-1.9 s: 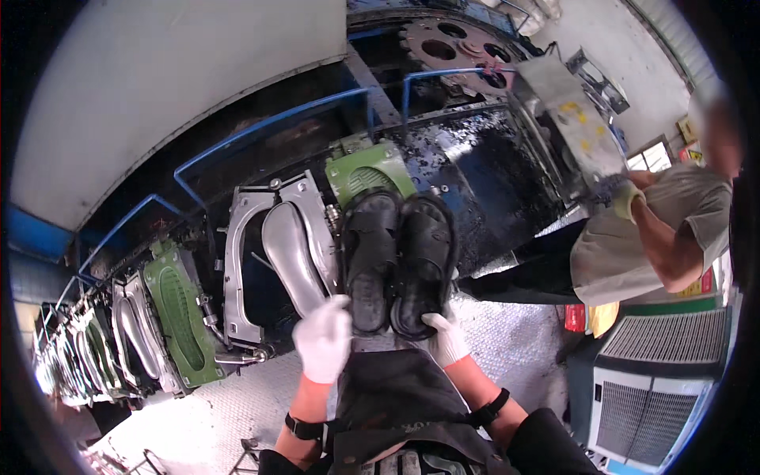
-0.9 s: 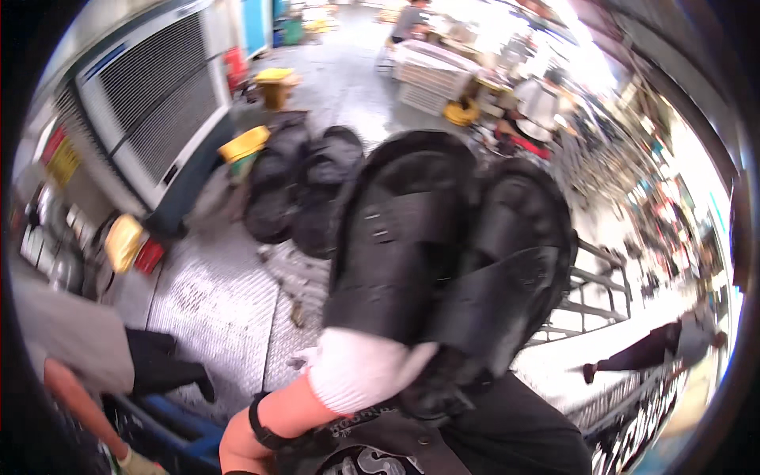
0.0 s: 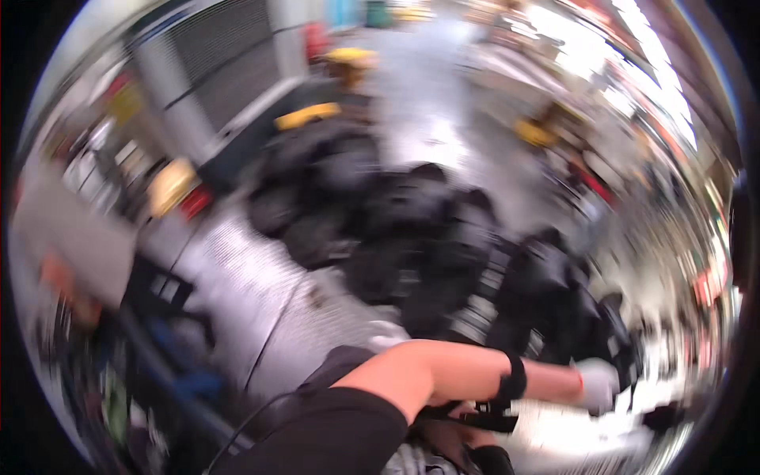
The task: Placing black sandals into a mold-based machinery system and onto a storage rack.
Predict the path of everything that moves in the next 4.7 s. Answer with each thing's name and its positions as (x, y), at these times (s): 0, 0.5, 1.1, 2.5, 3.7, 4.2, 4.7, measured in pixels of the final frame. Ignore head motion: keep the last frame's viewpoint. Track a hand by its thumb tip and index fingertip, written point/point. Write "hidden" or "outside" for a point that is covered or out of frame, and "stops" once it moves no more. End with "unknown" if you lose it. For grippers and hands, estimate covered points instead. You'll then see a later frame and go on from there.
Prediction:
black slide sandal: hidden (139, 451) (139, 451) (111, 453) (74, 308) stops
silver metal shoe last: hidden hidden hidden (159, 444) (149, 455) stops
left hand: (599, 406)/(599, 401) (233, 376)/(241, 370) (214, 421)/(218, 422) (199, 439)/(195, 431) (124, 335)/(126, 330) (135, 344)/(136, 340) (112, 362)/(119, 374)
right hand: (380, 347)/(373, 336) (271, 360)/(269, 356) (185, 406)/(185, 402) (111, 439)/(113, 440) (85, 295)/(85, 301) (88, 295)/(91, 297) (85, 309)/(79, 314)

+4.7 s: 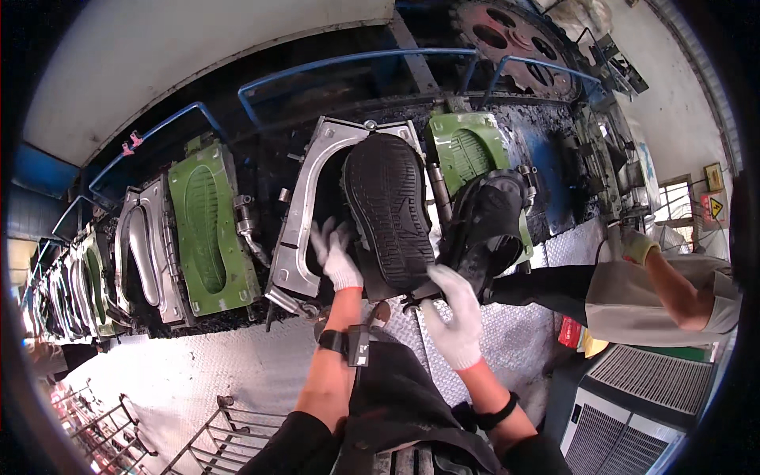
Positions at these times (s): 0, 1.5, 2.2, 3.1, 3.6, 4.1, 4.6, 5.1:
black slide sandal: (484, 232) (484, 232) (484, 232) (484, 232) (524, 204) (579, 445) (582, 449) hidden
black slide sandal: (387, 210) (369, 211) (425, 134) (531, 244) (537, 255) (558, 471) (574, 464) hidden
silver metal shoe last: hidden hidden (369, 272) (360, 197) stops
left hand: (334, 233)/(316, 222) (366, 285)/(368, 265) (370, 265)/(374, 253) (364, 240)/(370, 238) (510, 242)/(489, 247) (561, 450)/(564, 436) (563, 446)/(568, 446) (518, 267)/(512, 258)
right hand: (433, 303)/(438, 273) (367, 290)/(367, 254) (450, 149)/(450, 121) (514, 308)/(513, 281) (493, 319)/(485, 290) (493, 412)/(496, 403) (502, 412)/(500, 405) (564, 287)/(562, 278)

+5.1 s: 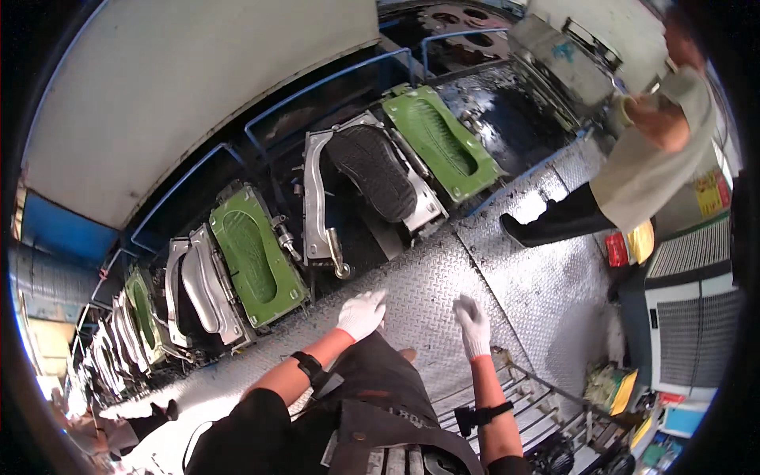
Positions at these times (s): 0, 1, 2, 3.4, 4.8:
black slide sandal: (372, 171) (368, 139) (558, 108) (565, 93) (639, 169)
black slide sandal: hidden (522, 104) (522, 104) (547, 51) (635, 199)
right hand: (457, 310)/(461, 298) (380, 149)/(387, 124) (578, 131)/(565, 126) (561, 70)/(564, 62) (581, 224)/(576, 222)

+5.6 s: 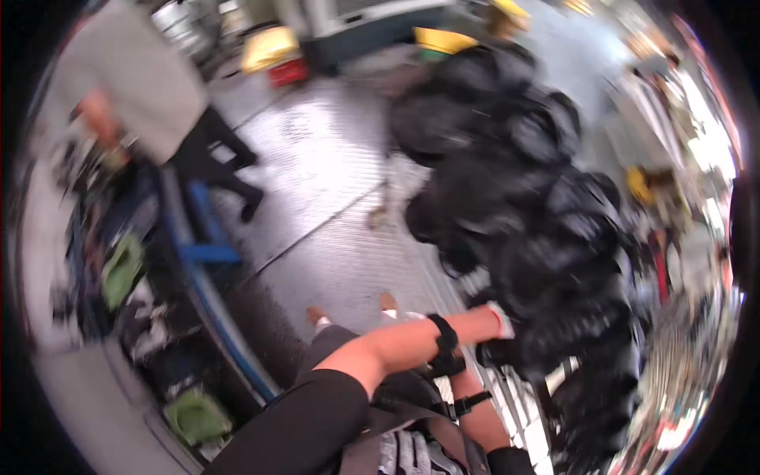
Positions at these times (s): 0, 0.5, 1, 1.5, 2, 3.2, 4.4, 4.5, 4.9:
black slide sandal: (144, 312) (144, 312) (144, 312) (148, 319) (168, 320) (116, 315) (123, 161) stops
black slide sandal: hidden hidden hidden hidden (93, 240) (93, 240) (98, 196) (87, 186) (102, 195)
silver metal shoe last: hidden hidden hidden hidden hidden (176, 319) (176, 352) stops
left hand: (512, 322)/(514, 319) (256, 295)/(254, 291) (248, 347)/(249, 351) (200, 329)/(208, 335) (196, 342)/(199, 341) (218, 330)/(222, 319) (144, 203)/(143, 205) (139, 202)/(136, 197) (151, 206)/(153, 202)
right hand: (409, 317)/(405, 307) (307, 294)/(303, 284) (175, 287)/(170, 282) (165, 317)/(146, 313) (168, 317)/(148, 315) (105, 285)/(109, 293) (132, 164)/(133, 166) (129, 174)/(122, 176) (133, 197)/(116, 201)

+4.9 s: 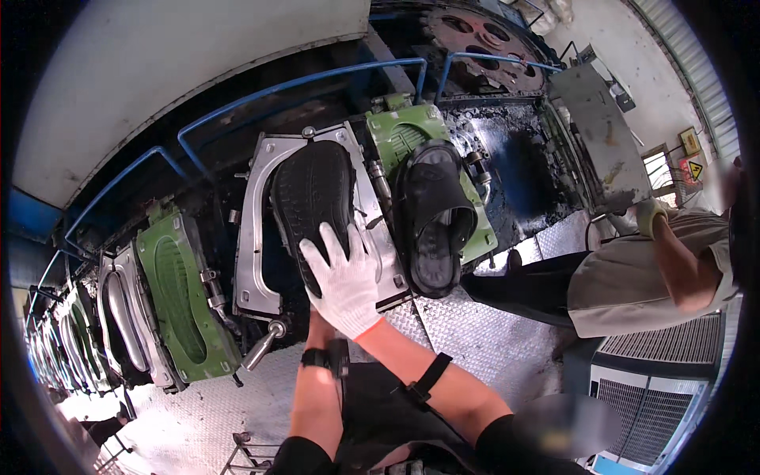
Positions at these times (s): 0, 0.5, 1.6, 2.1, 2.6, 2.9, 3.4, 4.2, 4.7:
black slide sandal: (433, 217) (433, 217) (433, 217) (463, 186) outside outside hidden hidden hidden
black slide sandal: (315, 211) (297, 229) (544, 177) (525, 250) outside outside hidden hidden hidden
black sandal with heel strap: hidden (548, 160) (548, 160) (548, 160) (548, 160) (548, 160) (548, 160) (548, 160) (479, 169)
left hand: (319, 277)/(332, 268) (314, 296)/(327, 289) (326, 259)/(324, 246) (471, 234)/(452, 222) outside outside outside (404, 310)/(395, 309) (428, 215)/(420, 217)
right hand: (316, 292)/(306, 244) (318, 314)/(305, 280) (486, 279)/(486, 254) (461, 322)/(463, 281) (442, 436)/(448, 429) (381, 454)/(384, 450) (392, 455)/(397, 452) (522, 295)/(523, 279) (497, 226)/(508, 187)

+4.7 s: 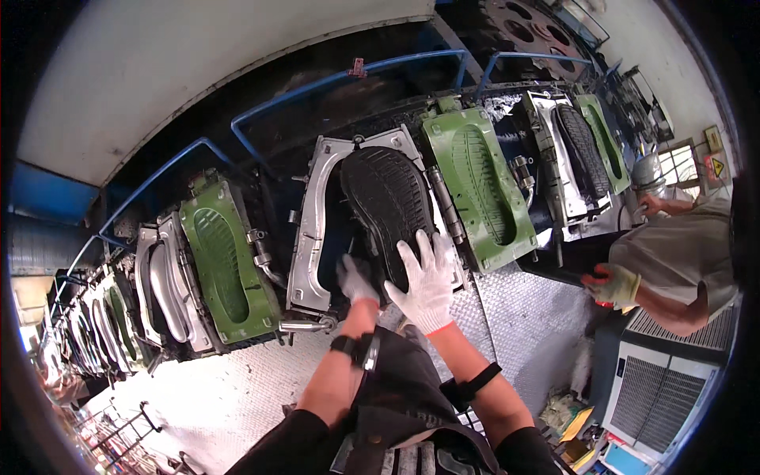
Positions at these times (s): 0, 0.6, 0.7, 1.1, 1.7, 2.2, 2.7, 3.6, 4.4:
black sandal with heel strap: (387, 214) (383, 210) (382, 206) (370, 216) (407, 149) (534, 145) (610, 163) stops
silver metal shoe last: hidden hidden hidden hidden (409, 275) (413, 206) (425, 201) stops
left hand: (347, 255)/(348, 253) (375, 264)/(388, 256) (371, 272)/(384, 264) (357, 283)/(371, 275) (357, 330)/(370, 319) (342, 272)/(354, 266) (455, 331)/(459, 334) (536, 180)/(529, 176) (528, 205)/(525, 201)
right hand: (393, 286)/(404, 244) (389, 284)/(390, 245) (382, 283)/(384, 243) (378, 298)/(370, 264) (430, 197)/(435, 150) (589, 191)/(563, 169) (624, 193)/(612, 187) (586, 210)/(585, 179) (576, 216)/(577, 189)

